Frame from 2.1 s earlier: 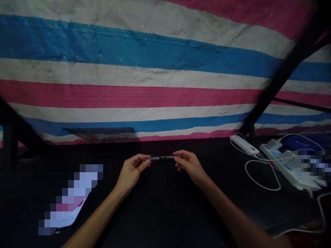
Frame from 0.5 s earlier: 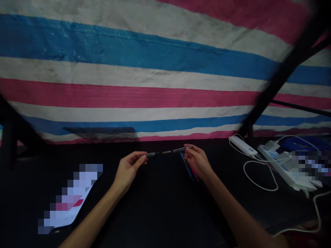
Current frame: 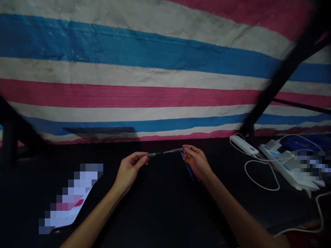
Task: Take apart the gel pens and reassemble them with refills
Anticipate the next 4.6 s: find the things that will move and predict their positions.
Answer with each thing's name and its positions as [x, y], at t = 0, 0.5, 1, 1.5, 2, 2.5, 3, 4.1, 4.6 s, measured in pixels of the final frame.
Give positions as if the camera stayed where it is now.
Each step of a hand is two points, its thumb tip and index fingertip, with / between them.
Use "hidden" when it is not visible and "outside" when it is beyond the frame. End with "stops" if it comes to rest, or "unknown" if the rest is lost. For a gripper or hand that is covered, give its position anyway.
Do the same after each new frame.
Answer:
black gel pen with grey grip: [161, 153] [162, 156] [163, 157] [163, 156] [163, 157] [163, 157] [162, 159] [163, 161] [165, 161]
left hand: [148, 158]/[148, 154] [152, 162]/[153, 158] [152, 162]/[152, 157] [152, 162]/[152, 157] [151, 162]/[152, 157] [152, 162]/[152, 157] [151, 162]/[151, 158] [154, 162]/[149, 175] [154, 167]/[154, 171]
right hand: [186, 149]/[184, 146] [180, 154]/[177, 150] [180, 151]/[176, 155] [178, 158]/[176, 152] [177, 160]/[177, 152] [177, 153]/[176, 162] [177, 158]/[176, 149] [177, 157]/[176, 154] [179, 154]/[179, 159]

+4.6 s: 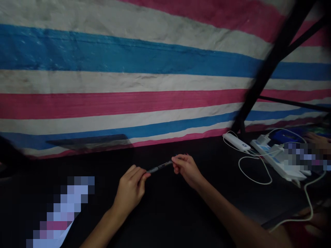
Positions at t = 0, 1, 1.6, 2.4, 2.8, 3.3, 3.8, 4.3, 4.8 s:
black gel pen with grey grip: [160, 167] [186, 162] [190, 169] [188, 170] [185, 172] [171, 176] hidden hidden hidden
bunch of colored gel pens: [187, 175] [187, 175] [187, 175] [187, 175] [187, 175] [187, 175] [187, 166] [182, 166] [145, 166]
left hand: [148, 174]/[149, 178] [155, 178]/[156, 172] [153, 175]/[154, 174] [151, 174]/[151, 176] [151, 175]/[152, 177] [153, 176]/[153, 179] [154, 177]/[155, 181] [152, 176]/[153, 180] [137, 167]/[139, 163]
right hand: [173, 158]/[174, 163] [193, 142]/[188, 144] [194, 143]/[195, 157] [189, 147]/[193, 158] [190, 144]/[187, 158] [165, 171]/[163, 164] [174, 161]/[176, 155] [172, 165]/[173, 154] [141, 175]/[136, 164]

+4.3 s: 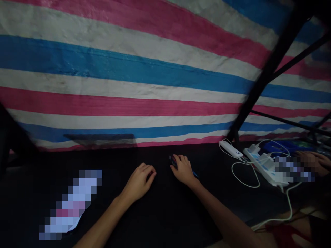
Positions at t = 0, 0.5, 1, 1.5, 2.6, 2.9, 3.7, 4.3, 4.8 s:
bunch of colored gel pens: [182, 167] [152, 163] [155, 163] [156, 162] [155, 163] [154, 163] stops
left hand: [156, 172]/[157, 176] [143, 164]/[144, 160] [147, 171]/[149, 157] [150, 169]/[151, 159] [150, 169]/[147, 158] [150, 170]/[148, 161] [152, 170]/[152, 159] [149, 170]/[150, 158] [133, 163]/[128, 169]
right hand: [172, 165]/[174, 155] [144, 173]/[140, 162] [171, 147]/[164, 145] [167, 143]/[158, 145] [169, 146]/[161, 144] [168, 146]/[160, 144] [166, 147]/[159, 146] [172, 143]/[164, 145] [183, 156]/[187, 162]

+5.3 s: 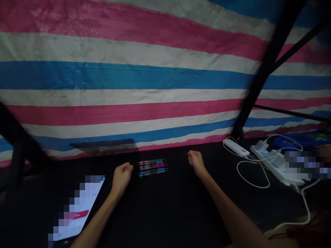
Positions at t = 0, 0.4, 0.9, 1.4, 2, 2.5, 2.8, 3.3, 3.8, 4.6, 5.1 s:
black gel pen with grey grip: hidden hidden hidden [157, 165] [153, 171] [157, 171] [155, 175] [154, 177] [154, 178] [157, 170] [158, 167]
left hand: [131, 168]/[127, 173] [139, 170]/[134, 176] [150, 177]/[152, 174] [152, 173]/[155, 168] [154, 172]/[151, 171] [153, 175]/[153, 173] [151, 176]/[149, 177] [149, 178]/[148, 180] [152, 182]/[149, 191] [152, 174]/[153, 171] [150, 170]/[153, 166]
right hand: [188, 153]/[193, 158] [184, 154]/[187, 159] [177, 160]/[179, 165] [173, 163]/[175, 167] [163, 175]/[162, 175] [166, 170]/[167, 176] [163, 171]/[165, 181] [162, 175]/[161, 178] [164, 177]/[158, 178] [167, 167]/[165, 166] [169, 162]/[169, 167]

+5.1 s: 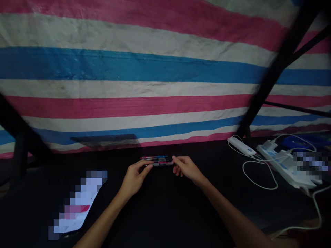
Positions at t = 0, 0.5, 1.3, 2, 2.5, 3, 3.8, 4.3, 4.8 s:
black gel pen with grey grip: [161, 164] [158, 163] [158, 163] [156, 160] [158, 160] [156, 157] [164, 174] stops
clear pen barrel: hidden hidden hidden [181, 151] [189, 158] [189, 154] [187, 154] [165, 170] [158, 169]
left hand: [153, 166]/[155, 163] [152, 165]/[152, 162] [153, 167]/[153, 163] [150, 164]/[151, 161] [151, 165]/[151, 161] [148, 163]/[148, 161] [158, 177]/[158, 177] [164, 176]/[165, 168] [158, 168]/[157, 165]
right hand: [173, 159]/[172, 165] [173, 160]/[172, 165] [174, 161]/[175, 159] [188, 149]/[186, 147] [187, 157]/[187, 157] [187, 155]/[187, 156] [189, 147]/[187, 148] [168, 165]/[173, 163] [202, 176]/[202, 174]

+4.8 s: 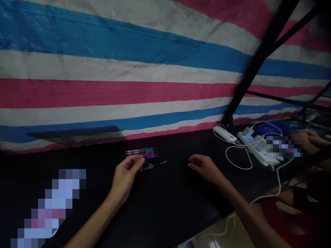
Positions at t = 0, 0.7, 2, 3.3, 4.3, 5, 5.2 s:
clear pen barrel: [144, 163] [134, 160] [141, 166] [135, 156] [139, 161] [146, 164] [146, 166]
left hand: [145, 161]/[143, 158] [134, 156]/[136, 156] [144, 163]/[149, 162] [140, 156]/[142, 153] [144, 161]/[144, 160] [151, 166]/[151, 163] [154, 169]/[152, 163]
right hand: [190, 165]/[189, 162] [192, 170]/[189, 169] [157, 155]/[157, 153] [157, 159]/[158, 159] [154, 163]/[155, 161] [153, 163]/[154, 160] [155, 160]/[156, 157]

